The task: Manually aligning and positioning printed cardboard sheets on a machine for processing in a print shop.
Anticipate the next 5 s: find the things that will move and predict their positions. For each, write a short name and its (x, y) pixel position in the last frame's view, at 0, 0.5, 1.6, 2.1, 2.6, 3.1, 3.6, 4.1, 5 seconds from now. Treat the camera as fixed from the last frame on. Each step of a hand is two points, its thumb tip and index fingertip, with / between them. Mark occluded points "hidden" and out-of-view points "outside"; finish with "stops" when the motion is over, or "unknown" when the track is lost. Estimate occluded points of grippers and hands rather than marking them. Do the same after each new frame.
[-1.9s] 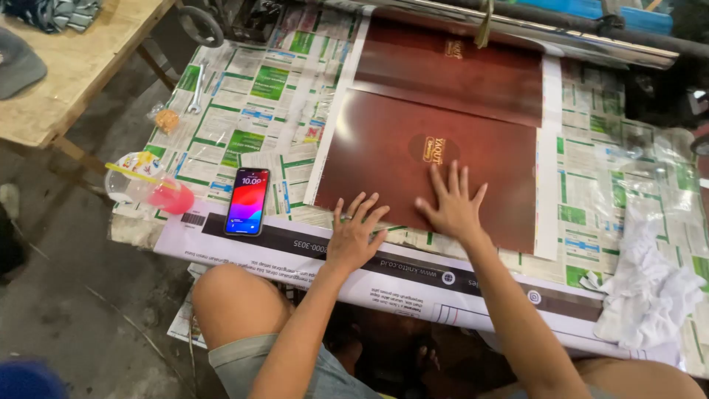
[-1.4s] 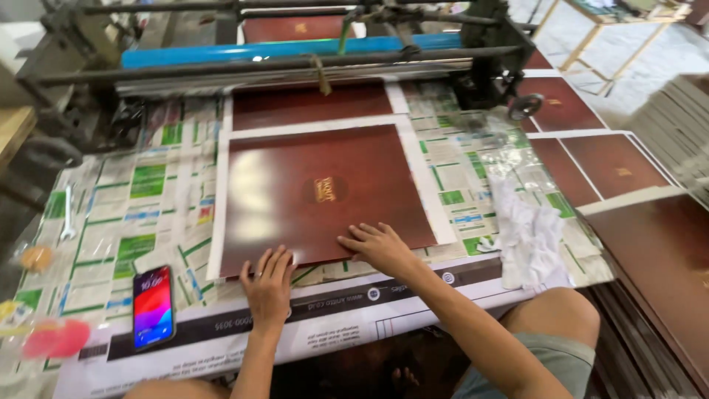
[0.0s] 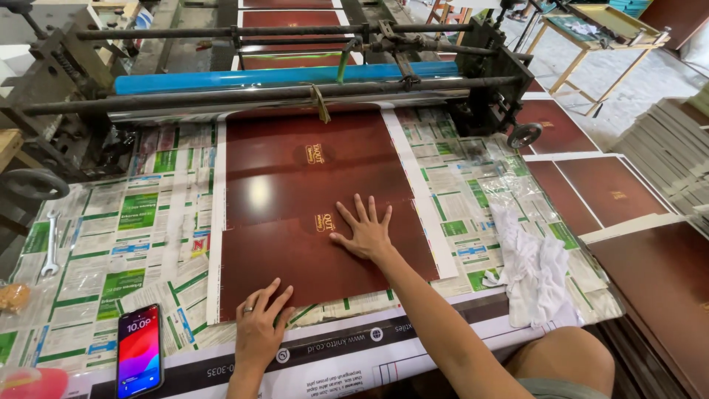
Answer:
maroon printed sheet: (315, 158) (263, 35) (263, 35) (263, 35) hidden hidden hidden hidden hidden
maroon printed sheet: (327, 255) (327, 255) (319, 220) (312, 181) (307, 160) (306, 136) stops
maroon printed sheet: hidden hidden (323, 286) (323, 286) (323, 286) (323, 286) (328, 217) (321, 217) (316, 160)
left hand: (292, 310)/(289, 289) (291, 308)/(288, 288) (291, 310)/(287, 291) (290, 308)/(286, 293) (286, 305)/(286, 291) (284, 305)/(283, 289) (278, 304)/(270, 293) (284, 308)/(282, 299) (290, 309)/(281, 291)
right hand: (330, 237)/(339, 202) (329, 246)/(338, 211) (351, 301)/(353, 264) (340, 254)/(347, 219) (335, 232)/(343, 198) (322, 248)/(328, 214) (370, 261)/(353, 247) (337, 301)/(341, 264) (322, 231)/(331, 197)

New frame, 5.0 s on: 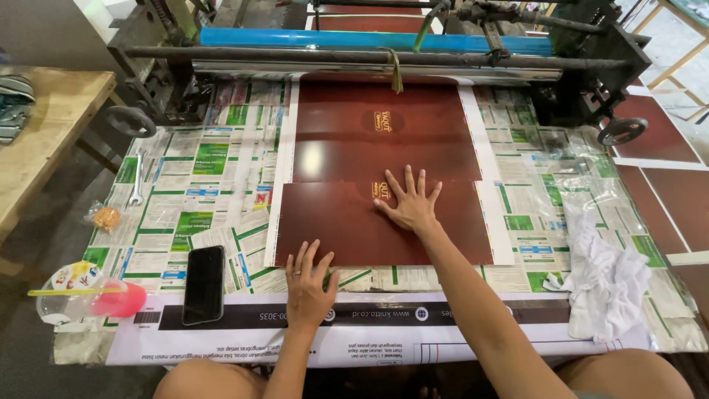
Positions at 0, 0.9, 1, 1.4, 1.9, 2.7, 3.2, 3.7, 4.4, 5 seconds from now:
white cloth: (604, 279) (523, 204) (426, 233) (300, 203) (464, 154) (575, 294) (592, 292) stops
maroon printed sheet: (382, 130) (382, 93) (382, 93) (382, 93) (382, 93) (382, 93) hidden hidden hidden hidden
maroon printed sheet: (382, 225) (382, 225) (382, 225) (382, 225) (382, 225) (382, 225) (393, 202) (394, 179) (387, 131) (388, 105)
left hand: (336, 272)/(331, 254) (329, 264)/(327, 246) (328, 266)/(328, 249) (334, 272)/(332, 256) (330, 269)/(329, 251) (330, 267)/(331, 252) (319, 267)/(326, 254) (340, 275)/(334, 255) (339, 280)/(334, 263) (336, 272)/(328, 248)
right hand: (375, 203)/(388, 170) (509, 219)/(532, 203) (421, 229)/(438, 203) (281, 209)/(272, 189) (445, 141)/(464, 130) (556, 261)/(585, 253) (428, 252)/(414, 233) (395, 266)/(403, 230) (380, 210)/(394, 177) (373, 244)/(385, 205)

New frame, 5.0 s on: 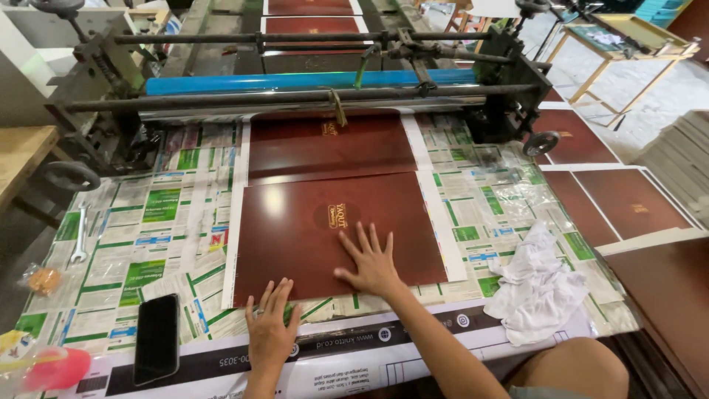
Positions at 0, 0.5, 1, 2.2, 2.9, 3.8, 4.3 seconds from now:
maroon printed sheet: (338, 231) (339, 225) (339, 210) (328, 161) (321, 35) stops
maroon printed sheet: hidden hidden (335, 290) (335, 290) (350, 230) (346, 205) (335, 184)
left hand: (300, 306)/(290, 283) (294, 296)/(286, 283) (306, 309)/(301, 288) stops
right hand: (335, 272)/(342, 232) (361, 291)/(352, 267) (360, 285)/(358, 260) (338, 231)/(350, 202) (352, 304)/(356, 253) (358, 284)/(360, 254) (346, 266)/(355, 233)

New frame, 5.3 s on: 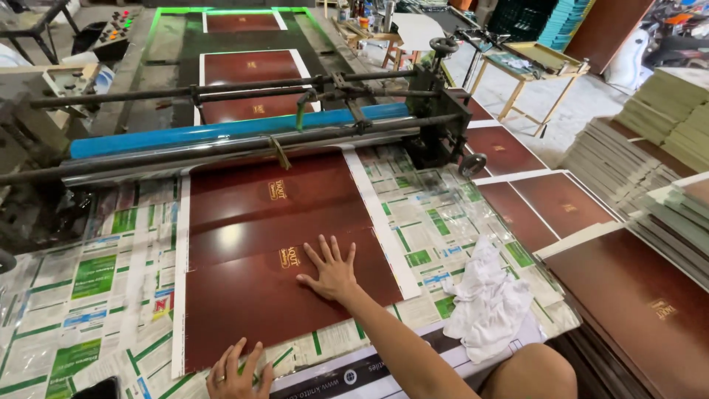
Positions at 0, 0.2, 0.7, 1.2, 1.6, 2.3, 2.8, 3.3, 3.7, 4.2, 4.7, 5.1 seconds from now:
maroon printed sheet: (277, 197) (279, 191) (238, 77) (238, 77) (238, 77) (238, 77) (238, 77) hidden hidden hidden hidden hidden
maroon printed sheet: (290, 283) (290, 283) (290, 283) (295, 260) (294, 247) (284, 246) (276, 218) (274, 193) (271, 185) stops
maroon printed sheet: hidden hidden hidden hidden (290, 327) (290, 327) (290, 327) (290, 327) (290, 327) (292, 265) (281, 264) (277, 238)
left hand: (267, 368)/(259, 347) (268, 363)/(259, 343) (270, 362)/(261, 340) (268, 360)/(245, 342) (271, 359)/(258, 337) (272, 360)/(260, 340) (275, 361)/(263, 342) (275, 357)/(264, 339) (272, 360)/(261, 343) (280, 363)/(264, 338) stops
right hand: (297, 276)/(307, 240) (295, 269)/(309, 233) (306, 321)/(313, 279) (314, 320)/(311, 287) (317, 308)/(316, 288) (314, 326)/(319, 289) (305, 287)/(311, 255) (296, 262)/(305, 230) (311, 332)/(307, 286) (318, 293)/(316, 274) (314, 336)/(316, 298) (306, 306)/(311, 271)

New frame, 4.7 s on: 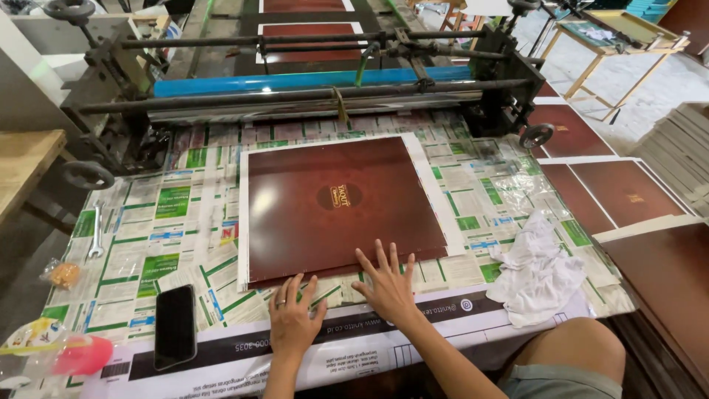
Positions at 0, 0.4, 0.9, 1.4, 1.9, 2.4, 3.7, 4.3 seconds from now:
maroon printed sheet: (339, 201) (333, 181) (329, 161) (325, 142) (322, 131) (322, 131) (322, 131) hidden
maroon printed sheet: (340, 252) (340, 252) (340, 252) (340, 252) (340, 252) (337, 200) (328, 156) (307, 55)
right hand: (354, 284)/(358, 251) (347, 258)/(354, 227) (339, 233)/(348, 203) (332, 217)/(343, 187) (363, 280)/(354, 249) (361, 264)/(362, 245) (339, 227)/(348, 197) (346, 279)/(347, 233)

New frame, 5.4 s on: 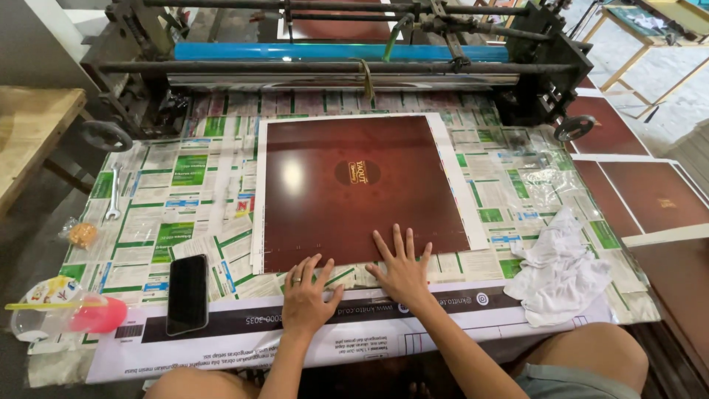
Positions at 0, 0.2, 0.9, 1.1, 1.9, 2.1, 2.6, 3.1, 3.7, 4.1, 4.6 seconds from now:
maroon printed sheet: (357, 177) (358, 167) (357, 135) (356, 127) (355, 108) (355, 108) (355, 108) (355, 108) hidden hidden hidden
maroon printed sheet: (360, 255) (360, 255) (360, 255) (360, 255) (360, 255) (373, 191) (367, 176) (360, 157) (357, 132) (355, 117) (355, 117)
maroon printed sheet: hidden hidden hidden hidden hidden (364, 247) (364, 247) (364, 247) (364, 247) (364, 247) (365, 196)
right hand: (367, 265)/(376, 233) (366, 253)/(375, 220) (360, 214)/(372, 183) (356, 203)/(369, 172) (382, 264)/(377, 234) (382, 244)/(374, 227) (372, 256)/(379, 225) (369, 238)/(378, 209) (364, 205)/(374, 175) (362, 243)/(370, 202) (383, 256)/(379, 232)

